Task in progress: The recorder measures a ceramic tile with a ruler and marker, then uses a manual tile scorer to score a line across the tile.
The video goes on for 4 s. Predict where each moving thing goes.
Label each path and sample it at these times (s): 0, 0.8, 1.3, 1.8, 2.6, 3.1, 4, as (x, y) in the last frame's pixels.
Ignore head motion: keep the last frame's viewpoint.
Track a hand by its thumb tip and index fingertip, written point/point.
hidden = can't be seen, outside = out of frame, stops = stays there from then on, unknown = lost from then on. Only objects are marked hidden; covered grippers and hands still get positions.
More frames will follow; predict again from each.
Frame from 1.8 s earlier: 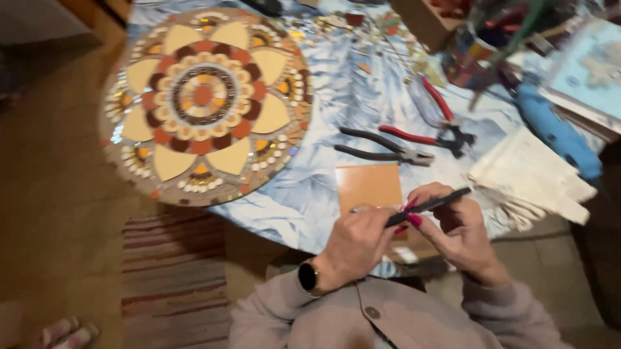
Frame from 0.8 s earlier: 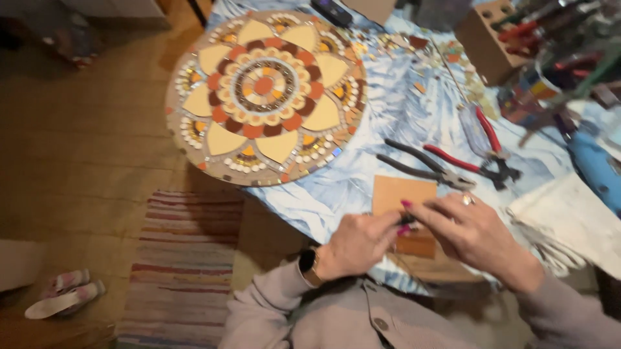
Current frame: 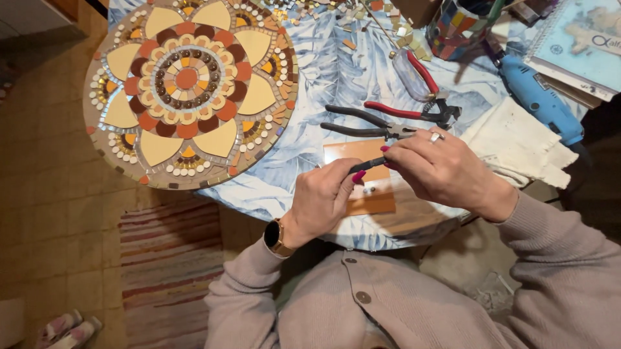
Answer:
clear plastic ruler: (408, 189) (414, 194) (406, 190) (395, 166) (402, 168) stops
black marker pen: (393, 157) (469, 179) (447, 188) (445, 165) (446, 158) (451, 157) (454, 161)
black marker cap: (362, 167) (498, 183) (441, 222) (434, 200) stops
left hand: (359, 172)/(367, 165) (369, 240)/(374, 209) (364, 239)/(357, 197) (378, 225)/(364, 179) (387, 228)/(370, 178) (383, 226)/(372, 179) (377, 219)/(371, 183)
right hand: (392, 154)/(384, 151) (438, 167)/(425, 154) (426, 204)/(426, 186) (424, 181)/(423, 161) (421, 178)/(439, 172) (426, 176)/(426, 155) (430, 179)/(431, 158)

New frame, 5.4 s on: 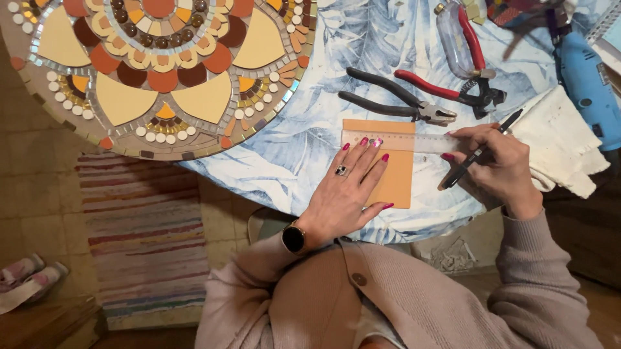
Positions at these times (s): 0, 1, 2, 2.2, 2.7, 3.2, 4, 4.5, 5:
orange square ceramic tile: (377, 164) (377, 164) (377, 164) (377, 164) (377, 164) (377, 164) (372, 167) (358, 168) (357, 196)
clear plastic ruler: (428, 142) (430, 144) (436, 142) (436, 141) (434, 143) (433, 144) (414, 142) (375, 130) (382, 159)
black marker pen: (485, 144) (522, 131) (401, 123) (400, 122) (399, 123) (399, 123) (478, 146) (434, 150) (444, 189)
black marker cap: (451, 178) hidden (446, 116) (444, 115) (441, 116) (443, 116) (481, 188) (445, 186) (447, 229)
left hand: (390, 202)/(385, 156) (394, 212)/(385, 157) (397, 213)/(389, 160) (397, 211)/(389, 158) (394, 211)/(390, 158) (391, 211)/(388, 159) (408, 220)/(413, 190) (356, 224)/(351, 184) (344, 213)/(327, 184)
right hand: (451, 158)/(462, 139) (484, 151)/(498, 139) (372, 128)/(372, 124) (371, 127)/(370, 125) (368, 128)/(368, 125) (369, 127)/(370, 126) (451, 161)/(455, 134) (405, 157)/(414, 137) (415, 188)/(424, 173)

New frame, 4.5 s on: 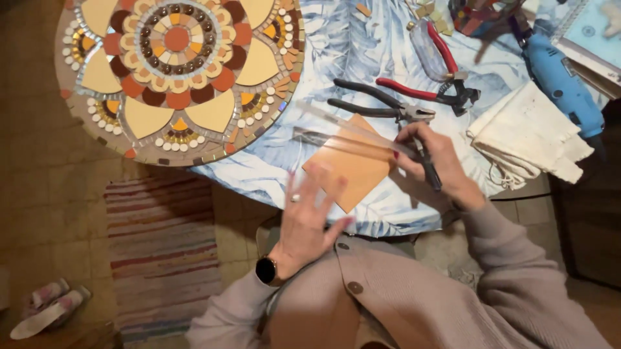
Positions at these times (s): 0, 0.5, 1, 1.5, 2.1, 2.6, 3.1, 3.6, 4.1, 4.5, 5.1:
orange square ceramic tile: (351, 163) (353, 191) (360, 192) (359, 188) stops
clear plastic ruler: (366, 134) (374, 159) (369, 179) (366, 171) stops
black marker pen: (419, 147) (432, 182) (424, 180) (432, 172) (432, 172) (429, 171) stops
black marker cap: (433, 179) (439, 220) (440, 217) (442, 207) (440, 209) (439, 207) stops
left hand: (354, 217)/(346, 178) (343, 210)/(325, 182) (367, 223)/(362, 183) (367, 223)/(360, 180) (370, 218)/(356, 177) stops
right hand: (394, 156)/(400, 137) (406, 184)/(413, 169) (400, 187)/(401, 172) (407, 170)/(410, 163) (404, 169)/(407, 163) stops

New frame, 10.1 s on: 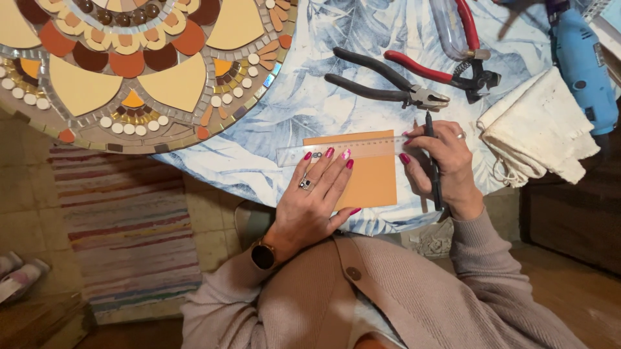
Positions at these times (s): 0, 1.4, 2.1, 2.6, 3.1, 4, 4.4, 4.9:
black marker pen: (433, 155) (435, 156) (458, 147) (444, 131) (447, 133) (457, 128) (447, 129) (446, 127)
black marker cap: (438, 197) (439, 197) (500, 171) (495, 128) (499, 130) (508, 121) (499, 122) (496, 119)
left hand: (362, 203)/(353, 161) (366, 205)/(356, 160) (374, 218)/(357, 161) stops
right hand: (401, 150)/(406, 144) (404, 151)/(409, 145) (431, 136)/(430, 126) (413, 132)/(410, 128) (416, 131)/(413, 130) (426, 127)/(423, 127) (416, 129)/(412, 130) (416, 128)/(411, 128)

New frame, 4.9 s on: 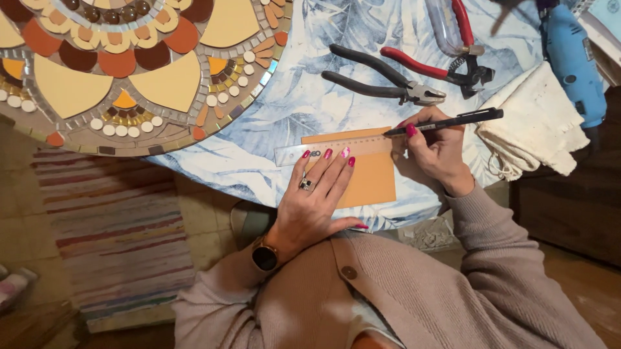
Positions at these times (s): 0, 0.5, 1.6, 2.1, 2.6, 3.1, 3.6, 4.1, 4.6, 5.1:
clear plastic ruler: (359, 147) (361, 149) (359, 146) (364, 148) (391, 80) (422, 14) outside stops
black marker pen: (439, 124) (425, 125) (342, 133) (443, 136) (471, 97) (463, 23) (457, 21) (499, 29) (485, 31) (468, 33)
black marker cap: (487, 115) (467, 113) (380, 125) (435, 178) (445, 137) (437, 50) (407, 73) (415, 90) (395, 66) (395, 66)
left hand: (373, 220)/(354, 158) (371, 226)/(353, 161) (361, 225)/(341, 174) (369, 235)/(366, 186) (357, 229)/(349, 190) (353, 199)/(334, 160) (408, 98)/(383, 89) (417, 75)/(382, 111) (401, 72)/(408, 77) (398, 73)/(408, 77)
right hand: (409, 126)/(404, 126) (394, 129)/(391, 129) (316, 142)/(310, 138) (422, 157)/(427, 135) (432, 113)/(455, 87) (446, 6)/outside (401, 48)/(429, 38) outside/(489, 34) (485, 20)/(476, 4) (470, 28)/(446, 30)

